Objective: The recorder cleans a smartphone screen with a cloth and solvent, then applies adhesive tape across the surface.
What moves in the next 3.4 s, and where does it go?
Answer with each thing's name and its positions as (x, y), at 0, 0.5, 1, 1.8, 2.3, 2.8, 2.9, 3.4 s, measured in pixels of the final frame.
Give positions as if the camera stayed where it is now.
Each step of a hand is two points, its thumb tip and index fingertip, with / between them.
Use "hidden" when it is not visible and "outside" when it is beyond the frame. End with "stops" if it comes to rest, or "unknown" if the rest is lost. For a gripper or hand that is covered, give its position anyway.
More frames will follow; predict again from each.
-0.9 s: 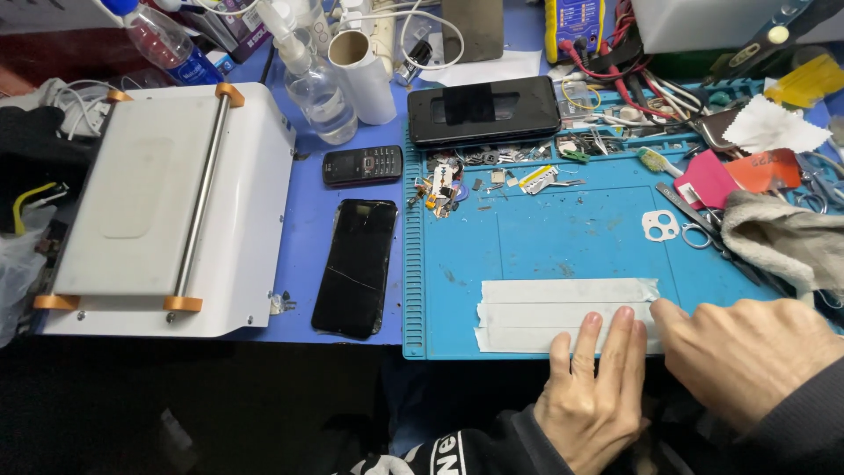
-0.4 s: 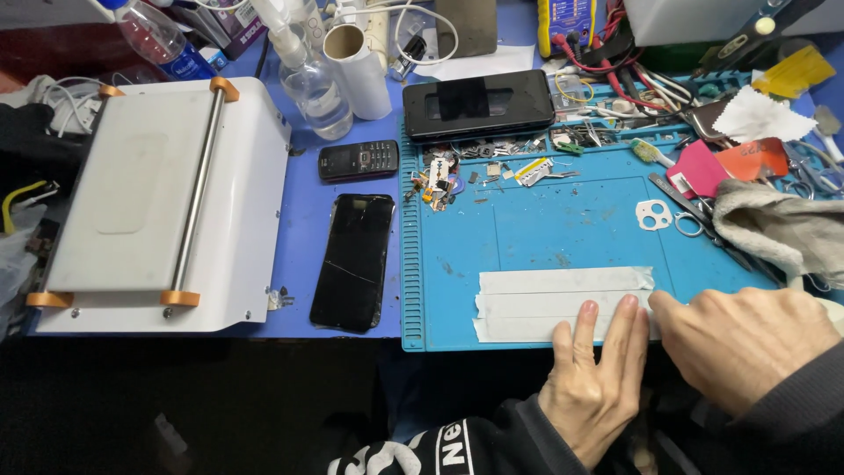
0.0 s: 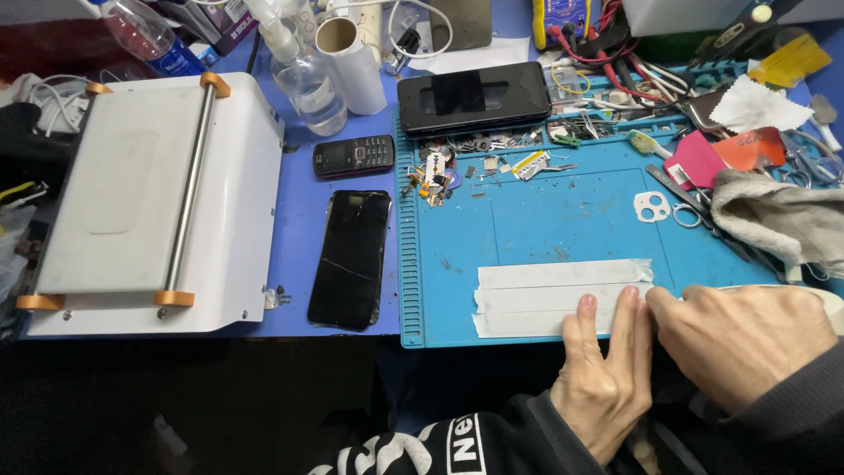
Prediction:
roll of masking tape: (768, 326) (772, 321) (773, 326) (754, 307) (758, 311) (761, 310) (760, 312) (747, 298)
left hand: (630, 356)/(636, 302) (635, 364)/(642, 314) (577, 324)/(574, 289) (625, 343)/(625, 292) (620, 320)/(615, 305) (634, 309)/(631, 303) (636, 308)/(634, 304) (640, 307)/(638, 305)
right hand: (674, 321)/(688, 318) (675, 322)/(694, 321) (671, 334)/(705, 331) (657, 321)/(681, 319) (665, 322)/(667, 299) (674, 328)/(680, 306) (677, 330)/(676, 302) (692, 331)/(663, 292)

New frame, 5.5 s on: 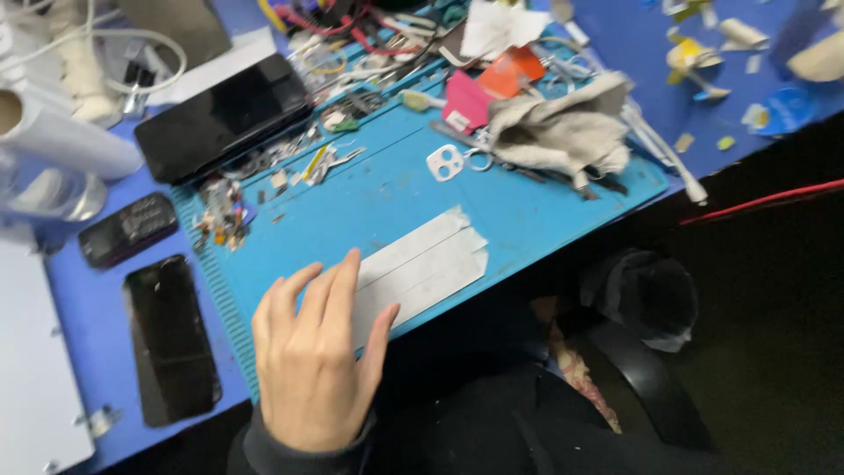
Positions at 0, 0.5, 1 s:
left hand: (386, 314)/(349, 257) (440, 306)/(372, 258) (386, 299)/(380, 246)

